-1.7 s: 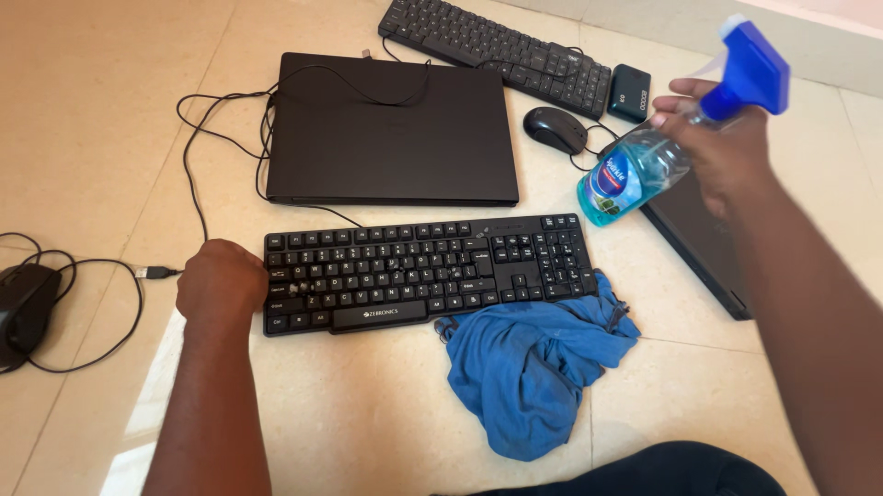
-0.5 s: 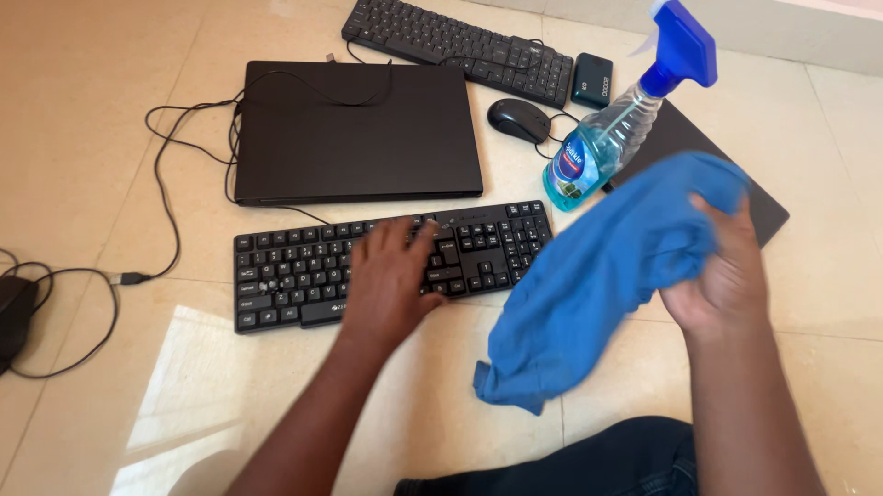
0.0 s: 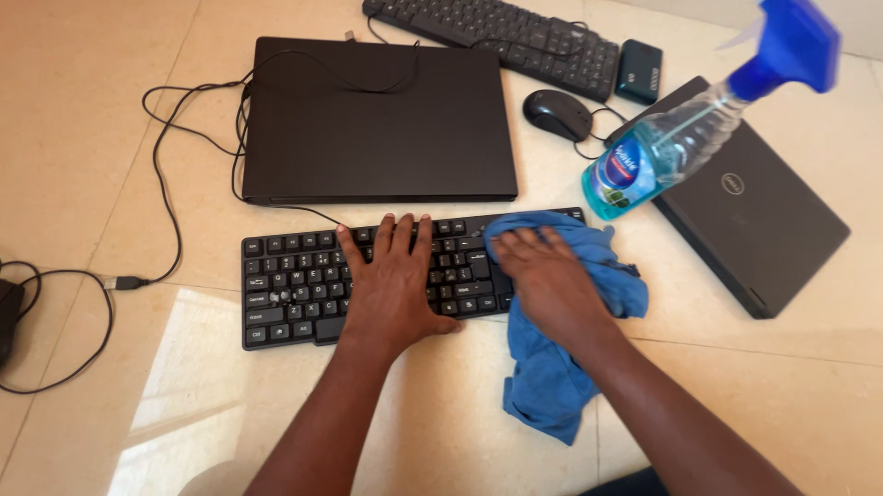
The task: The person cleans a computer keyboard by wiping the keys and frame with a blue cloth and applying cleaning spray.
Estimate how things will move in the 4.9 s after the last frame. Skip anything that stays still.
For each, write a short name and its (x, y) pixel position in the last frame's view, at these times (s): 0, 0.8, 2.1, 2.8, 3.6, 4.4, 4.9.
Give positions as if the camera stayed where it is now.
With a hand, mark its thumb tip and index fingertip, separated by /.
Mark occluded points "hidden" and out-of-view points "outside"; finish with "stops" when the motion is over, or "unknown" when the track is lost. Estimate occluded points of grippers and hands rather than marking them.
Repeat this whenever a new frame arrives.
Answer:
blue cloth: (563, 320) (558, 315) (557, 315) (558, 316) (553, 310) (553, 301) (550, 310)
right hand: (529, 272)/(500, 238) (504, 253)/(500, 238) (494, 265)/(494, 252) (509, 255)/(509, 245) (479, 242)/(479, 233) (474, 244)/(474, 232) (481, 256)/(481, 241)

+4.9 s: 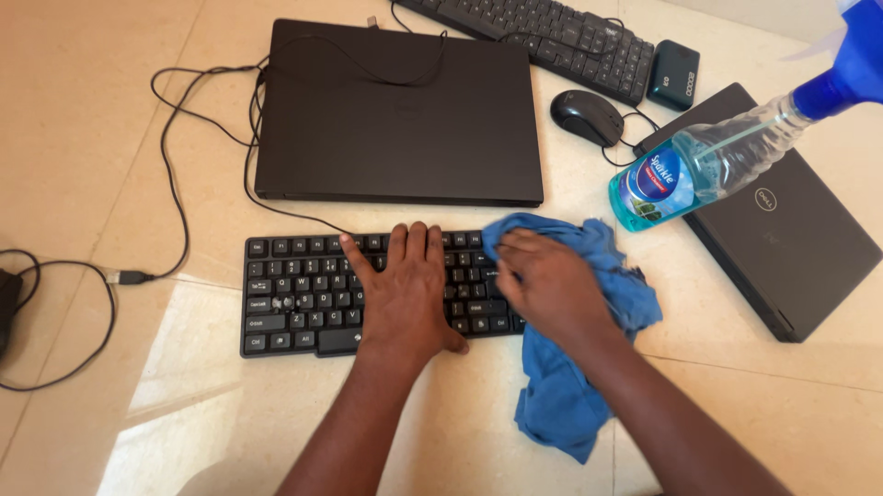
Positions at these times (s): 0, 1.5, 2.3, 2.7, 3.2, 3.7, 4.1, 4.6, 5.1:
blue cloth: (577, 328) (595, 338) (588, 322) (585, 319) (603, 348) (599, 337) (599, 335) (598, 328) (585, 344)
black Zebronics wired keyboard: (428, 288) (437, 290) (437, 292) (437, 293) (401, 289) stops
left hand: (460, 352)/(427, 227) (464, 356)/(438, 227) (463, 351)/(437, 227) (462, 353)/(438, 229) (433, 354)/(416, 223) (477, 352)/(449, 223) (475, 354)/(451, 225) (474, 352)/(449, 226) (471, 353)/(444, 228)
right hand: (505, 265)/(505, 248) (566, 246)/(565, 241) (493, 259)/(491, 245) (492, 261)/(489, 238) (643, 254)/(640, 247) (526, 239)/(515, 231) (515, 246)/(496, 239) (500, 243)/(475, 236) (531, 235)/(512, 233)

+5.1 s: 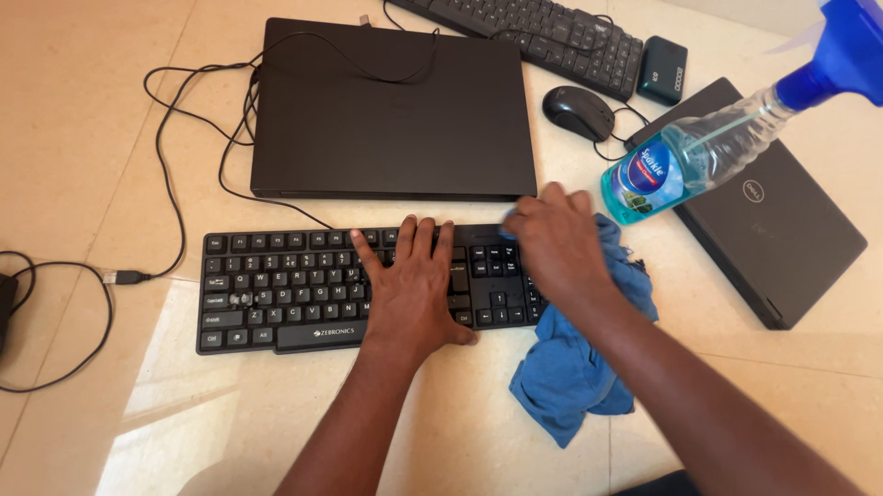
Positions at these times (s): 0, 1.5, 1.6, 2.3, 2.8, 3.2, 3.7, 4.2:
blue cloth: (582, 338) (577, 319) (578, 320) (588, 312) (584, 314) (581, 320) (579, 316) (585, 323)
left hand: (470, 349)/(441, 225) (446, 350)/(406, 228) (448, 349)/(406, 224) (463, 347)/(429, 222) (461, 348)/(426, 224) (439, 355)/(417, 218) (436, 353)/(411, 221) (419, 358)/(378, 217)
right hand: (527, 231)/(508, 230) (464, 230)/(449, 233) (484, 234)/(467, 237) (478, 273)/(472, 263) (470, 268)/(467, 262) (500, 287)/(499, 283) (477, 314)/(466, 304) (493, 315)/(478, 306)

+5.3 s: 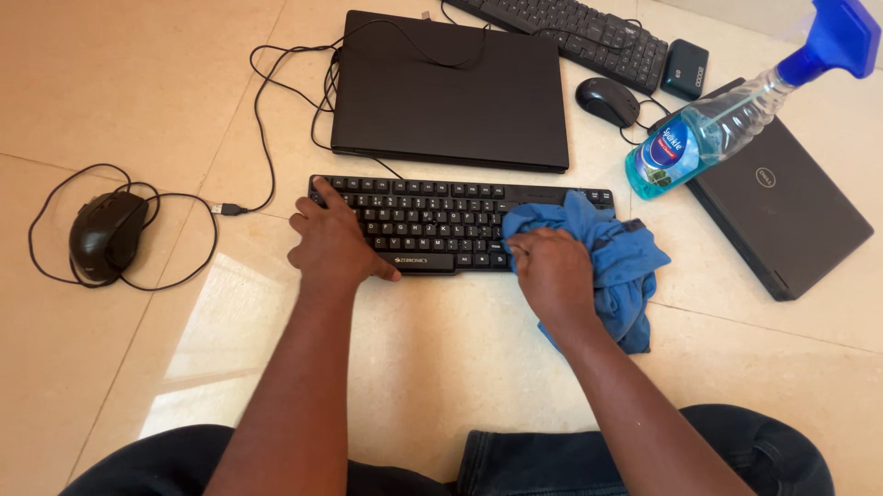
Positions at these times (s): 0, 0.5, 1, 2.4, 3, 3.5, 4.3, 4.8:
blue cloth: (602, 265) (608, 272) (597, 264) (600, 264) (593, 263) (575, 254) (547, 272) (575, 298)
left hand: (399, 282)/(311, 181) (403, 286)/(344, 171) (434, 293)/(405, 179) stops
right hand: (519, 251)/(511, 245) (530, 252)/(537, 237) (495, 246)/(494, 236) (486, 217)/(481, 215) (466, 240)/(466, 237) (453, 221)/(450, 220) (505, 201)/(498, 204) (598, 275)/(586, 285)

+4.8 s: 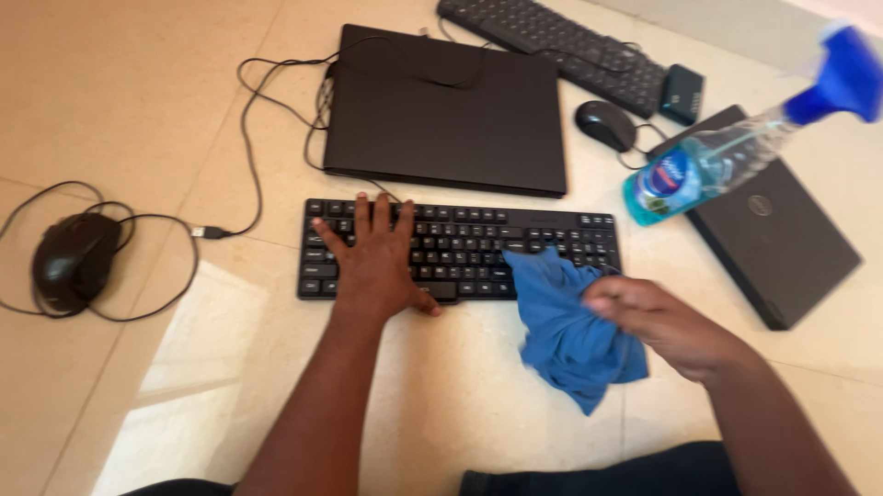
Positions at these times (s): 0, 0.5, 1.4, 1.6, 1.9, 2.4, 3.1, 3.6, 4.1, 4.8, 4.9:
blue cloth: (573, 328) outside (673, 292) (672, 291) (673, 293) (683, 293) (675, 290) (667, 283) (663, 289) (645, 287) (649, 287)
left hand: (435, 320)/(405, 202) (445, 329)/(417, 206) (473, 318)/(444, 213) (471, 315)/(441, 212) (483, 317)/(463, 216) (525, 273)/(531, 286) (507, 308)/(503, 261) (500, 298)/(497, 259) (501, 307)/(497, 265) stops
right hand: (596, 306)/(583, 315) outside (518, 272)/(511, 228) (519, 271)/(509, 235) (562, 250)/(554, 245) (548, 265)/(553, 233) (535, 260)/(539, 244) (519, 253)/(517, 246) (512, 257)/(511, 248) (524, 268)/(534, 243) (530, 266)/(531, 251)

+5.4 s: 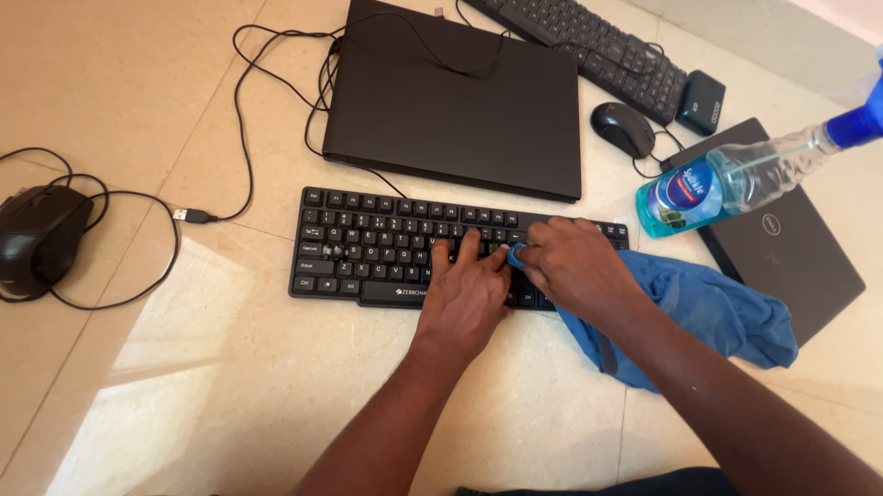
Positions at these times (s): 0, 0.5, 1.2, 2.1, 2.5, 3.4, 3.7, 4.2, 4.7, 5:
blue cloth: (673, 311) (671, 312) (676, 314) (666, 316) (670, 313) (660, 325) (662, 317) (659, 326) (663, 322) (665, 317)
left hand: (504, 314)/(499, 273) (503, 313)/(499, 268) (506, 316)/(503, 270) (520, 315)/(529, 264) (512, 299)/(502, 251) (520, 320)/(499, 261) (520, 320)/(499, 270) (520, 319)/(500, 263) (521, 321)/(500, 261) (529, 320)/(502, 272)
right hand: (527, 272)/(521, 262) (525, 256)/(522, 241) (532, 252)/(521, 234) (532, 241)/(526, 229) (524, 250)/(525, 236) (533, 256)/(530, 248) (517, 265)/(512, 252) (532, 259)/(517, 245) (517, 264)/(519, 258) (545, 237)/(547, 233)

